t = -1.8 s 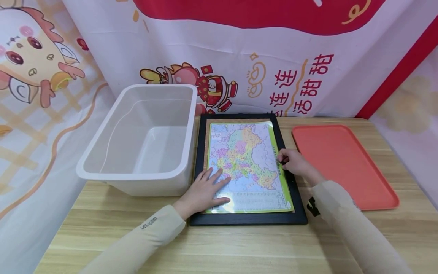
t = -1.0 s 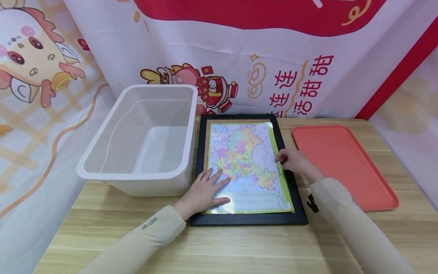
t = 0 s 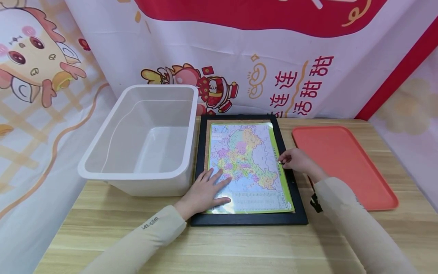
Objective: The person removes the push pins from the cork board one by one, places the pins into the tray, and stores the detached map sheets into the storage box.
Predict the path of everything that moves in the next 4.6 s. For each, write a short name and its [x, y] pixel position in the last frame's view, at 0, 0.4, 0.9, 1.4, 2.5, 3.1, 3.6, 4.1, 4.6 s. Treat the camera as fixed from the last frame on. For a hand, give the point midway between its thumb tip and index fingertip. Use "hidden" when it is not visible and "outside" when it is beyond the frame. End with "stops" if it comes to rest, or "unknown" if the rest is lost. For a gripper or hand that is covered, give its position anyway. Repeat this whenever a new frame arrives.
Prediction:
small silver push pin: [280, 162] [280, 162] [279, 162] [280, 162] [280, 162] [279, 161] [279, 161] [280, 159] [288, 153]
right hand: [277, 163] [277, 164] [277, 164] [277, 164] [276, 164] [273, 164] [274, 160] [276, 159] [285, 154]

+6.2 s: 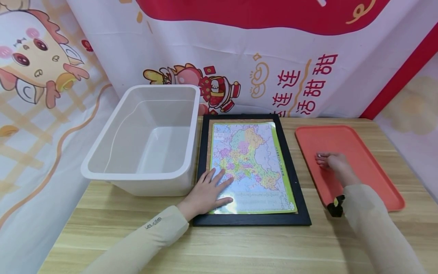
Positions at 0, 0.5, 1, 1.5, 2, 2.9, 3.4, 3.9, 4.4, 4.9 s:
small silver push pin: [317, 158] [317, 158] [308, 156] [308, 156] hidden hidden hidden hidden hidden hidden
right hand: [317, 156] [317, 157] [317, 156] [310, 150] [296, 148] [281, 155] [280, 156] unknown

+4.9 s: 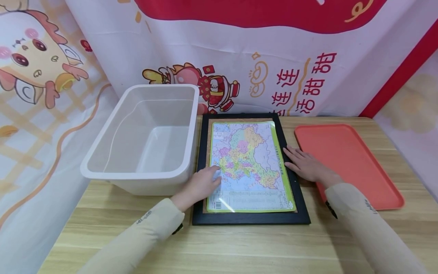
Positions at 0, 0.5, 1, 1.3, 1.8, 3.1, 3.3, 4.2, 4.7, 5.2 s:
green-bordered laminated map sheet: [249, 165] [250, 165] [250, 165] [250, 164] [252, 162] [258, 156] [259, 156] [248, 135] [218, 115] [191, 105]
left hand: [218, 172] [212, 166] [210, 165] [212, 164] [213, 161] [224, 147] [225, 147] [201, 128] [168, 115] [140, 111]

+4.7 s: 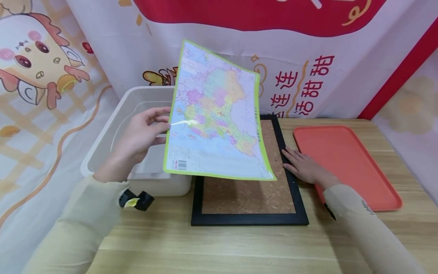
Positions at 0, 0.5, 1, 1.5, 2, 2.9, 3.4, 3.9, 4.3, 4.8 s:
green-bordered laminated map sheet: [218, 116] [191, 106] [175, 107] [173, 119] [173, 116] [149, 116] [140, 118] [131, 118] [134, 123] [135, 124]
left hand: [168, 116] [140, 112] [126, 114] [126, 121] [127, 124] [98, 122] [88, 123] [82, 123] [87, 123] [89, 122]

